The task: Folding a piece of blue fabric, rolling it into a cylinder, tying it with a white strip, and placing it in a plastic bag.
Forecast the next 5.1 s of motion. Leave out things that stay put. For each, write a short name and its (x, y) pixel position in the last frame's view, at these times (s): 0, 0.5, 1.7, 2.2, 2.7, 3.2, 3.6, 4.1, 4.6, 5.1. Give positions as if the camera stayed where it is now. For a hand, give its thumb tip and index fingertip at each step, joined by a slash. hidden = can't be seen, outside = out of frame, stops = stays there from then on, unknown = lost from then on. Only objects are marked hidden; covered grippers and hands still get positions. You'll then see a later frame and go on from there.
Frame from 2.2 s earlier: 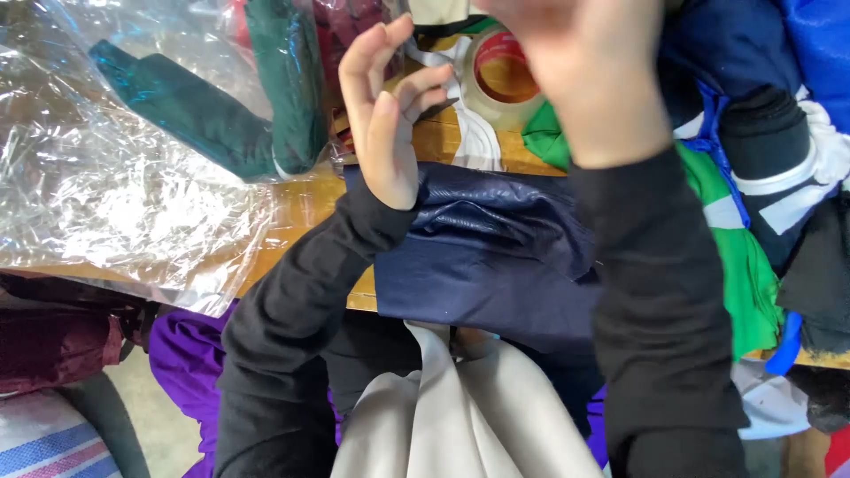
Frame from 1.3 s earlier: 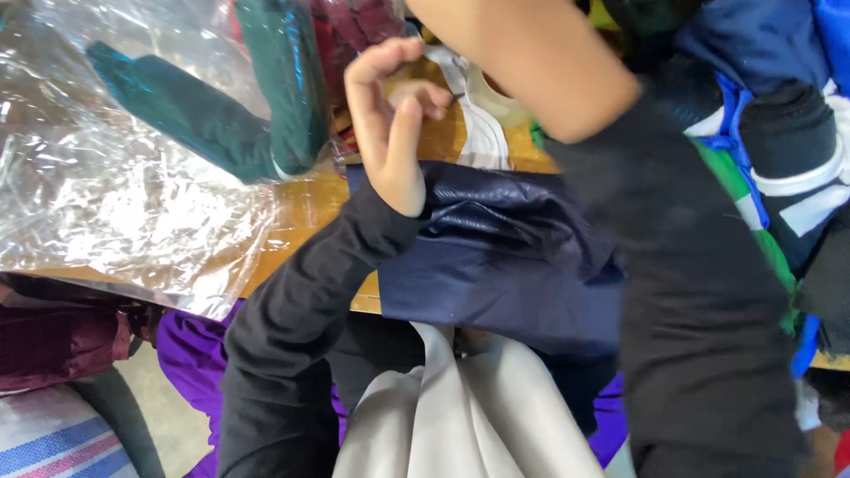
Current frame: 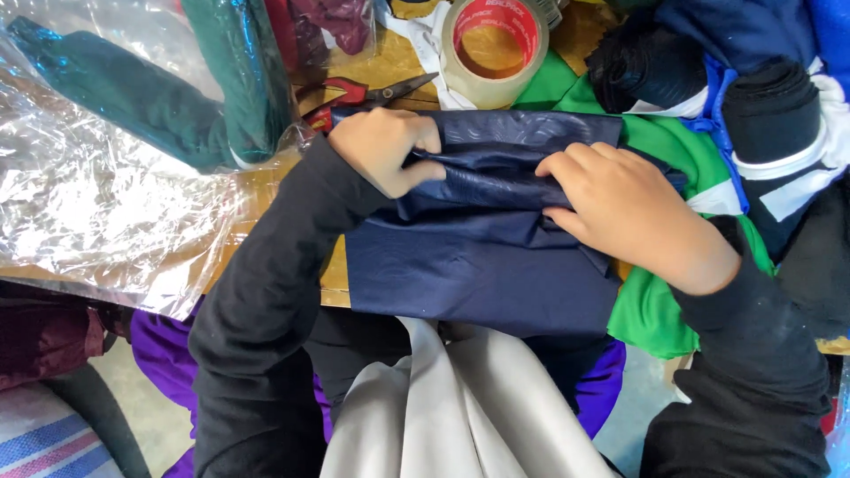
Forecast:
left hand: (442, 168)/(429, 150) (424, 79)/(423, 75) (433, 282)/(445, 222) (434, 227)/(425, 185) (415, 121)/(420, 121) (391, 82)/(415, 96) (420, 94)/(442, 97) (398, 142)/(444, 152) (439, 192)/(459, 185) (424, 156)/(443, 167)
right hand: (549, 217)/(545, 176) (546, 263)/(544, 198) (531, 284)/(506, 223) (534, 253)/(562, 243) (616, 121)/(606, 128) (581, 129)/(577, 130) (541, 189)/(545, 190) (560, 139)/(555, 125) (563, 179)/(550, 153) (544, 184)/(525, 178)

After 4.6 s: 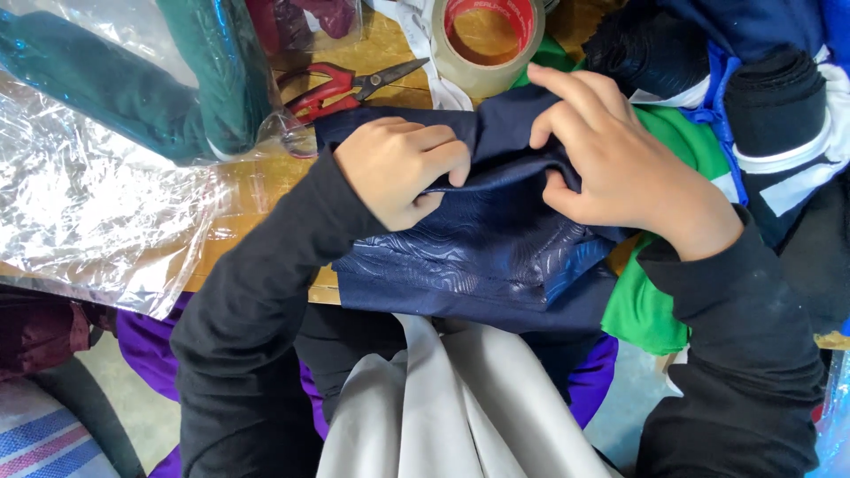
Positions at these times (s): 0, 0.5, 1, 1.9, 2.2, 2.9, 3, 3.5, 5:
left hand: (430, 184)/(450, 177) (413, 147)/(433, 159) (418, 218)/(404, 212) (426, 301)/(417, 227) (431, 290)/(425, 225) (445, 228)/(426, 213) (451, 222)/(428, 205) (383, 98)/(420, 89) (397, 162)/(410, 167)
right hand: (558, 171)/(545, 144) (539, 177)/(519, 171) (549, 294)/(558, 264) (549, 268)/(557, 265) (581, 257)/(582, 266) (515, 269)/(522, 204) (537, 249)/(528, 212) (574, 146)/(581, 90) (588, 165)/(561, 166)

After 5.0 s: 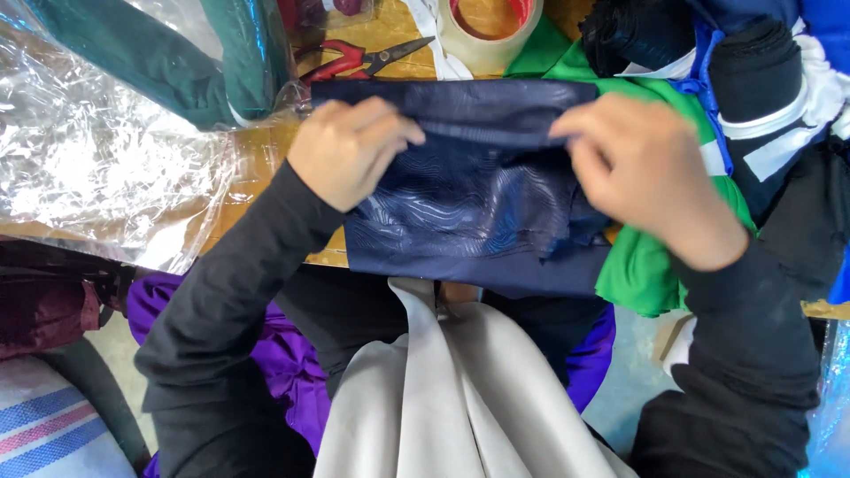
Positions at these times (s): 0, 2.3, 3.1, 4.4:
navy blue patterned fabric: (478, 186) (488, 203) (493, 135) (448, 185)
left hand: (403, 133)/(415, 139) (371, 228)/(399, 228) (327, 95)/outside (415, 249)/(416, 192)
right hand: (581, 135)/(557, 136) (616, 242)/(598, 239) (712, 124)/(724, 71) (481, 148)/(484, 160)

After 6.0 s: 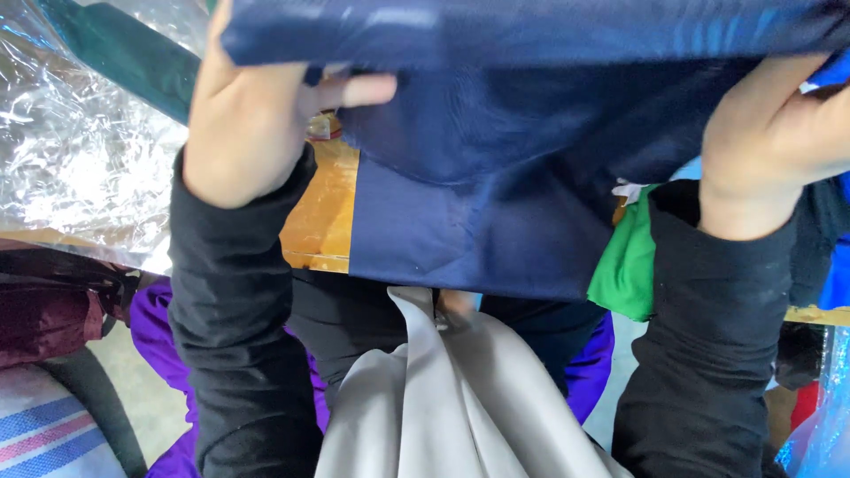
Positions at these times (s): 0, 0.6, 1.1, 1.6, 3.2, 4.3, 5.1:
navy blue patterned fabric: (505, 126) (485, 142) (473, 174) (474, 173) (495, 168) (469, 191) (466, 211)
left hand: (326, 16)/outside (314, 146)/(381, 115) (341, 268)/(373, 234) (389, 254)/(385, 275) (292, 65)/(276, 79) (388, 99)/(368, 87) (388, 122)/(398, 142)

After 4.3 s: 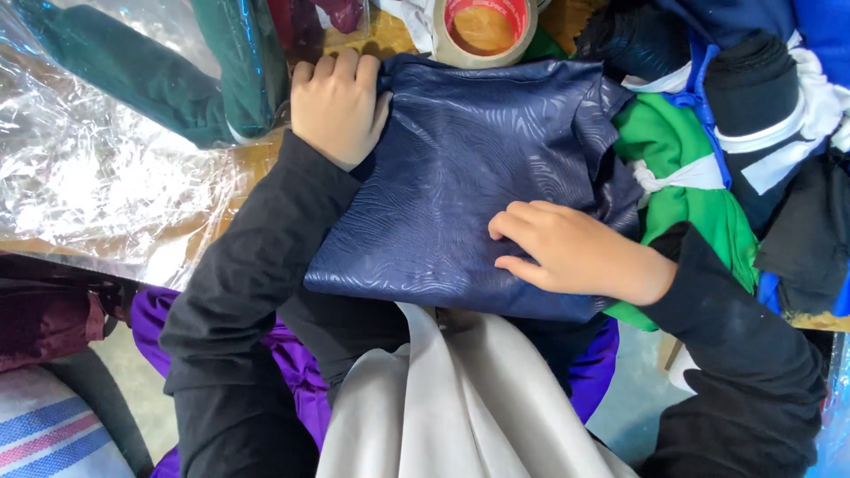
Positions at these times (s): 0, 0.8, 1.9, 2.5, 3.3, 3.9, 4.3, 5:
navy blue patterned fabric: (471, 189) (469, 210) (470, 222) (469, 214) (487, 213) (470, 214) stops
bright green fabric bundle tied with white strip: (675, 175) (675, 175) (675, 175) (681, 172) (733, 157) (711, 152) (711, 152) (723, 146)
left hand: (387, 91)/(365, 79) (386, 120)/(396, 140) (345, 150)/(359, 162) (346, 148)/(359, 166) (342, 153)/(360, 168) (343, 155)/(364, 163) (327, 173)/(353, 183) (387, 149)/(390, 130)
right hand: (501, 263)/(505, 245) (547, 126)/(509, 65) (608, 193)/(609, 139) (591, 109)/(608, 67) (647, 151)/(648, 115) (601, 182)/(587, 157) (589, 169)/(580, 164) (610, 105)/(587, 85)

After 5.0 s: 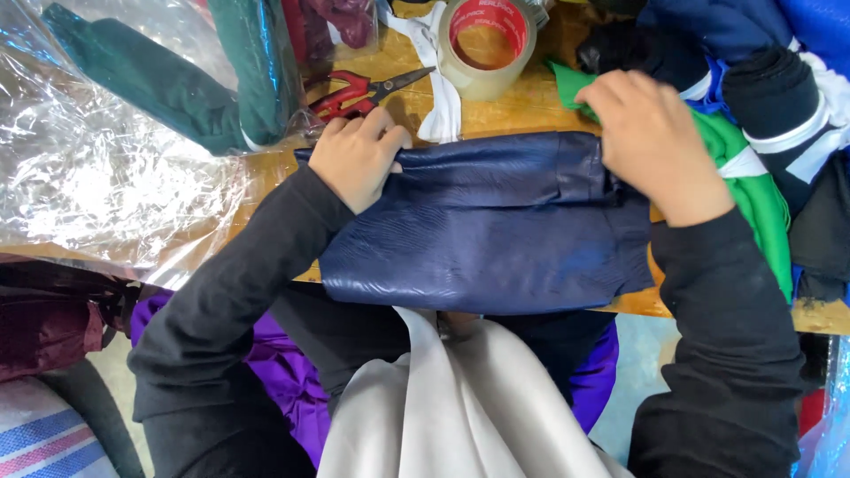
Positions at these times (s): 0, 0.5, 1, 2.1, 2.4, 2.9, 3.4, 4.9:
navy blue patterned fabric: (478, 223) (480, 223) (479, 221) (480, 248) (483, 242) (484, 251) (496, 194) (497, 190)
bright green fabric bundle tied with white strip: (717, 159) (701, 168) (713, 146) (683, 155) stops
left hand: (396, 162)/(399, 144) (417, 156)/(407, 129) (407, 158)/(394, 131) (338, 196)/(376, 195) (373, 205)/(379, 184) (428, 220)/(414, 182) (397, 188)/(417, 163) (418, 189)/(431, 136)
right hand: (609, 122)/(587, 103) (540, 159)/(536, 115) (559, 124)/(556, 101) (623, 232)/(598, 220) (618, 241)/(653, 248) (545, 229)/(563, 204) (576, 208)/(558, 175) (543, 195)/(535, 148)

